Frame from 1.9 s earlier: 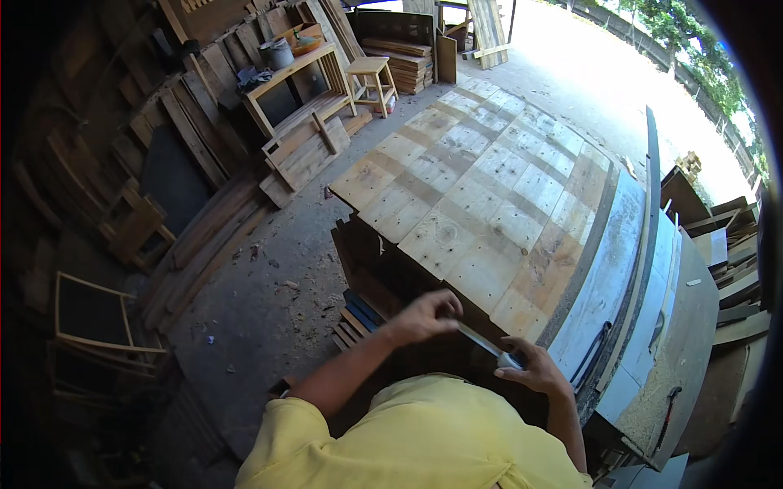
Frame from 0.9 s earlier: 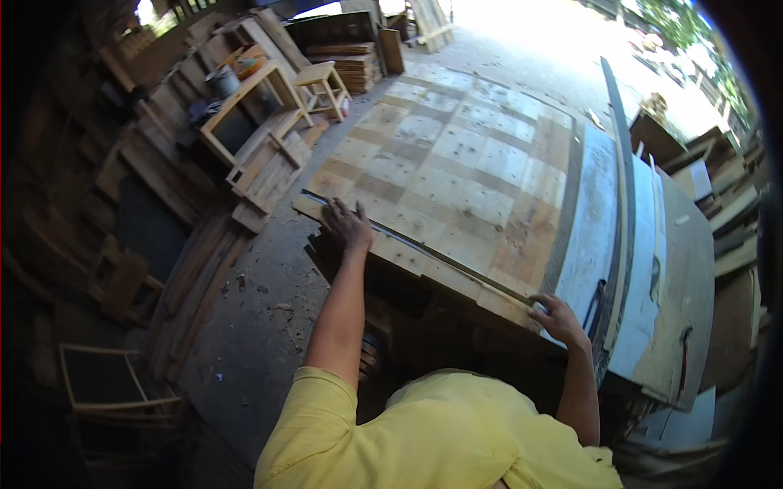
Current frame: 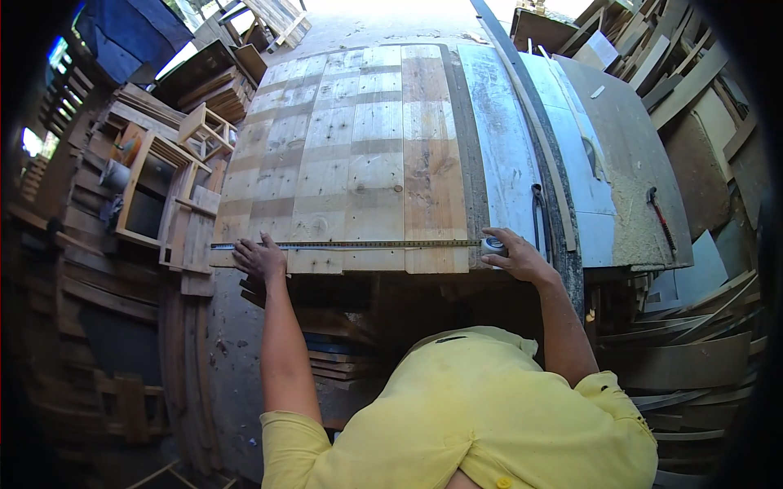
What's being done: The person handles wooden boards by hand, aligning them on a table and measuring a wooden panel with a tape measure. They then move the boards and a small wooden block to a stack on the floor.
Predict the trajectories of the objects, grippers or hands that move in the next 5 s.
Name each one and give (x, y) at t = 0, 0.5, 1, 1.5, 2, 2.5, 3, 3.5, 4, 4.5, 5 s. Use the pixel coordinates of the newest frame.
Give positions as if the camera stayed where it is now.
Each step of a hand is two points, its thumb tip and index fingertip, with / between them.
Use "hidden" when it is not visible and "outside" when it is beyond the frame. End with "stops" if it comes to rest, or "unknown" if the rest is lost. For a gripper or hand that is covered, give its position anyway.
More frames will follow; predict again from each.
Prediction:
tape measure: (493, 246) (509, 244) (514, 245) (512, 246) (510, 250) (506, 293) (509, 253) (530, 225) (498, 193) (492, 197) (492, 197)
left hand: (263, 233)/(240, 240) (265, 234)/(239, 240) (265, 235)/(240, 240) (265, 234)/(239, 240) (258, 235)/(235, 240) (183, 253)/(189, 251) (435, 203)/(435, 202) (295, 244)/(303, 248) (314, 416)/(315, 414) (367, 428)/(367, 429) (344, 422)/(344, 425)
right hand: (485, 259)/(487, 231) (501, 256)/(504, 235) (507, 257)/(508, 237) (507, 261)/(502, 236) (507, 263)/(502, 244) (507, 304)/(499, 280) (506, 266)/(507, 221) (514, 223)/(522, 198) (486, 198)/(488, 180) (497, 239)/(505, 224) (500, 327)/(502, 327)

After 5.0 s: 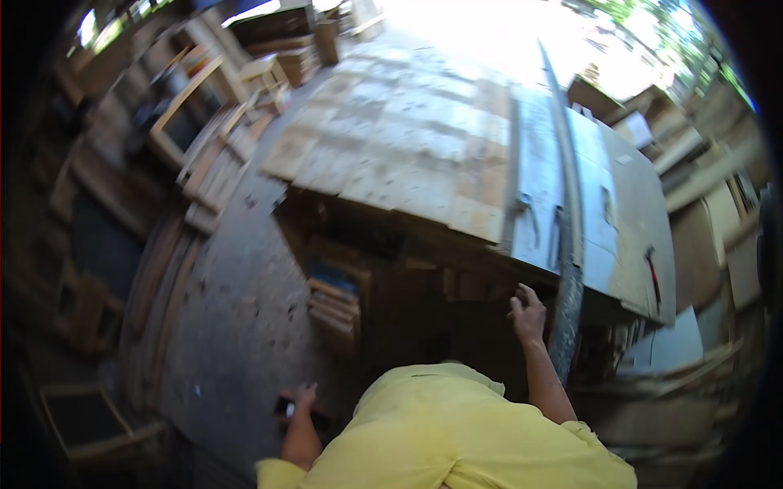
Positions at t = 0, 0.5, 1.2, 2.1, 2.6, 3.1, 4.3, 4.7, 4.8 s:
long thin wooden strip: (571, 189) (571, 189) (579, 161) (550, 188) stops
left hand: (317, 383)/(314, 388) (351, 348)/(346, 348) (390, 331)/(384, 336) (511, 266)/(514, 256) outside unknown
right hand: (517, 293)/(517, 297) (582, 316)/(583, 317) (574, 255)/(583, 249) (544, 317)/(553, 307) (475, 407)/(484, 398) (465, 400)/(473, 388) (457, 354)/(457, 347) (425, 398)/(417, 389) (474, 393)/(481, 388)

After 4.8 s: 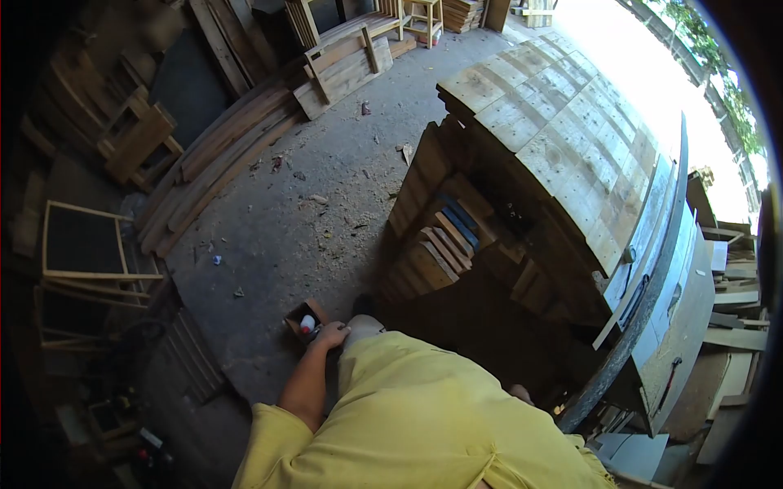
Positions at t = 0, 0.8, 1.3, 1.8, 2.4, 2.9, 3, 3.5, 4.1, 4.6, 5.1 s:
tape measure: (629, 254) (629, 254) (629, 254) (629, 254) (629, 254) (630, 254) (630, 253) (609, 241) (640, 289) (625, 277) (625, 276)
left hand: (350, 328)/(343, 326) (334, 269)/(331, 268) (310, 285)/(306, 285) (312, 289)/(308, 291) (327, 269)/(324, 271) (387, 210)/(384, 211) (419, 187)/(416, 187) (590, 226)/(590, 223) (432, 86)/(417, 78) (476, 121)/(469, 104) (485, 122)/(475, 100)
right hand: (503, 394)/(509, 393) (470, 379)/(470, 384) (494, 304)/(498, 301) (454, 356)/(459, 357) (577, 315)/(578, 315) (625, 251)/(638, 248) (625, 250)/(636, 246) (605, 244)/(610, 223) (629, 305)/(628, 287) (630, 283)/(630, 267) (626, 283)/(633, 262)

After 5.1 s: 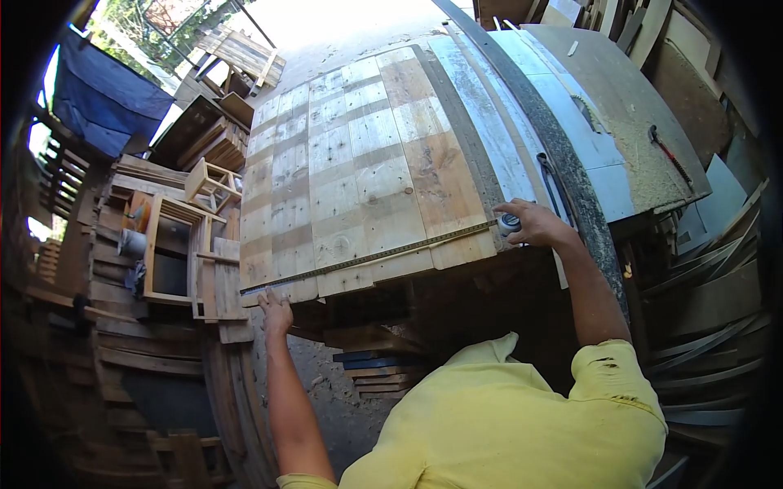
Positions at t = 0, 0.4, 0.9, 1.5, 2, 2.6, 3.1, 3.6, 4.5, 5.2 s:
tape measure: (509, 222) (510, 225) (507, 282) (460, 307) (488, 227) (504, 187) hidden hidden hidden hidden
wooden board: (383, 395) (383, 395) (383, 395) (383, 395) (383, 395) (388, 391) (389, 426) (389, 425) (381, 443) (386, 436)
wide knotty wooden board: (382, 388) (382, 388) (382, 388) (382, 388) (382, 388) (382, 388) (382, 388) (374, 396) (374, 407) (330, 369)
left hand: (284, 295)/(264, 286) (284, 294)/(263, 287) (215, 320)/(218, 318) (229, 262)/(237, 263) (360, 329)/(362, 322) (370, 387)/(355, 386) (370, 436)/(361, 427) (367, 435)/(358, 428) (364, 461)/(355, 450) (365, 448)/(357, 433)
right hand: (513, 239)/(498, 210) (513, 243)/(496, 218) (515, 293)/(501, 273) (494, 289)/(479, 258) (489, 225)/(482, 197) (492, 180)/(497, 164) (381, 351)/(378, 346) (389, 411)/(375, 400) (370, 417)/(366, 406) (397, 400)/(409, 376)

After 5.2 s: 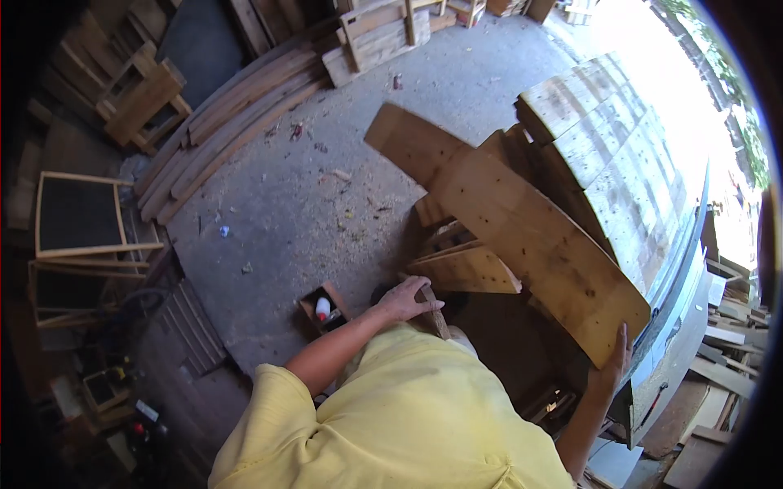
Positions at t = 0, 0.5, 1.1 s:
wooden board: (431, 309) (443, 290) (450, 285)
wide knotty wooden board: (520, 226) (674, 182) (656, 151)
left hand: (440, 307)/(427, 281) (447, 278)/(432, 263) (447, 267)/(431, 261)
right hand: (621, 330)/(620, 322) (668, 305)/(669, 291) (646, 227)/(661, 216)

